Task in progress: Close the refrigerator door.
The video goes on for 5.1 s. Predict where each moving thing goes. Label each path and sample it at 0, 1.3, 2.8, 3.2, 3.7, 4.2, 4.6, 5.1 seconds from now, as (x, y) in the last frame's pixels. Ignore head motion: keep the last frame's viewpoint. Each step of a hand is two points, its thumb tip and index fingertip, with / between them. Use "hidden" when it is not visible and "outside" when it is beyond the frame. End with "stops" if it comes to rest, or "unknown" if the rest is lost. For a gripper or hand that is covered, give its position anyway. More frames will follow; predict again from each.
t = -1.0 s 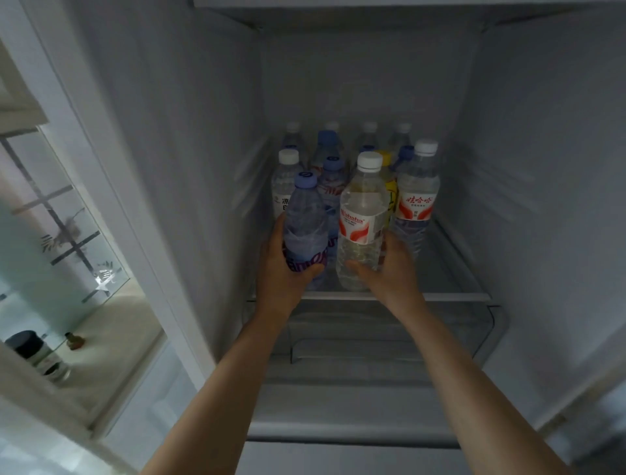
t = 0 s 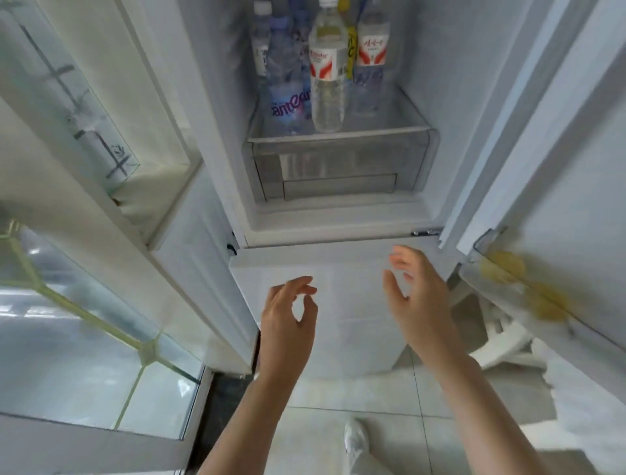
white refrigerator door: (577, 196) (577, 196) (427, 151) (389, 124) (363, 102) (348, 86) (349, 89) (353, 88)
left hand: (307, 299)/(314, 279) outside outside outside (203, 302)/(160, 267) (169, 186)/(181, 173) (189, 172)/(199, 169) (193, 172)/(201, 167)
right hand: (387, 274)/(392, 251) outside unknown

